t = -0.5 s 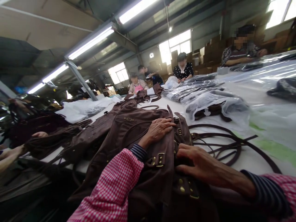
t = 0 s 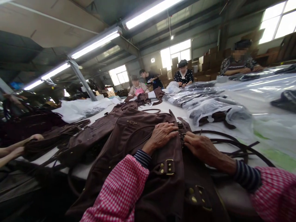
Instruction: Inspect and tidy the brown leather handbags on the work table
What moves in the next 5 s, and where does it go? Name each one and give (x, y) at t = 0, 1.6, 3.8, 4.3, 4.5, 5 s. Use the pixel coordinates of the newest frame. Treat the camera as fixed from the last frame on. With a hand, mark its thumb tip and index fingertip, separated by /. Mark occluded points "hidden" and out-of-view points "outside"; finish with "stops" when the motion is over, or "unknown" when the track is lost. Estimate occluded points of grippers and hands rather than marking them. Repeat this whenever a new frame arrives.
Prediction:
brown leather handbag with brass buckles: (155, 160) (149, 147) hidden hidden hidden hidden
brown leather handbag with brass buckles: (95, 133) (95, 133) (156, 147) (154, 149) (156, 149) (163, 149)
left hand: (178, 133)/(180, 129) (142, 142)/(136, 129) (112, 143)/(125, 134) (123, 130)/(125, 134) (150, 120)/(150, 121) (181, 124)/(180, 118)
right hand: (186, 143)/(187, 147) (149, 135)/(144, 127) unknown

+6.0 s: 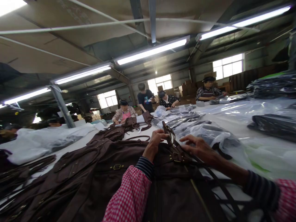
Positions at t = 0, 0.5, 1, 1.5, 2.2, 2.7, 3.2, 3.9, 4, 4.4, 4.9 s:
brown leather handbag with brass buckles: (155, 185) (153, 186) (155, 194) (156, 188) (158, 203) outside (156, 215) (162, 221) (163, 221) (160, 219) outside
left hand: (168, 133)/(167, 136) (161, 124)/(164, 128) (155, 128)/(160, 132) (156, 130)/(157, 134) (177, 136)/(175, 130) (194, 163)/(172, 176) (129, 162)/(131, 163) (183, 172)/(187, 172) (186, 176)/(187, 175) (175, 176)/(177, 181) (161, 184)/(157, 184)
right hand: (181, 146)/(180, 142) (164, 131)/(163, 131) (178, 147)/(179, 149) (187, 162)/(188, 165) unknown

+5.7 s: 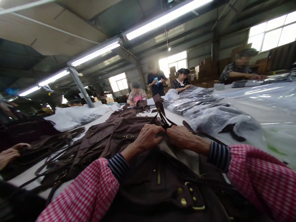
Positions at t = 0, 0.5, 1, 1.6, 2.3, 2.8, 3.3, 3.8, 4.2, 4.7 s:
brown leather handbag with brass buckles: (160, 173) (160, 173) (159, 173) (159, 177) (160, 173) (160, 164) (156, 148) (158, 149) (155, 157) (156, 155)
left hand: (161, 137)/(165, 133) (164, 137)/(165, 135) (165, 136)/(167, 135) (181, 160)/(176, 156) (163, 155)/(177, 153) (163, 153)/(171, 154) (163, 149)/(171, 150) (164, 149)/(173, 150) stops
right hand: (170, 137)/(170, 137) (177, 138)/(172, 138) (176, 138)/(174, 139) (181, 163)/(185, 164) (186, 159)/(185, 165) (182, 161)/(182, 163) (279, 152)/(276, 157) outside outside outside

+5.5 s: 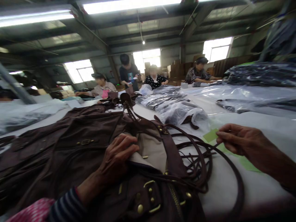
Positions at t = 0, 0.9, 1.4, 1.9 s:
brown leather handbag with brass buckles: (123, 170) (122, 180) (119, 182) (122, 185)
left hand: (132, 153)/(139, 151) (139, 144)/(137, 147) (124, 163)/(136, 158) (132, 159)/(139, 156)
right hand: (215, 133)/(217, 137) (136, 139)/(138, 140) (149, 142)/(149, 144) (147, 159)/(149, 161)

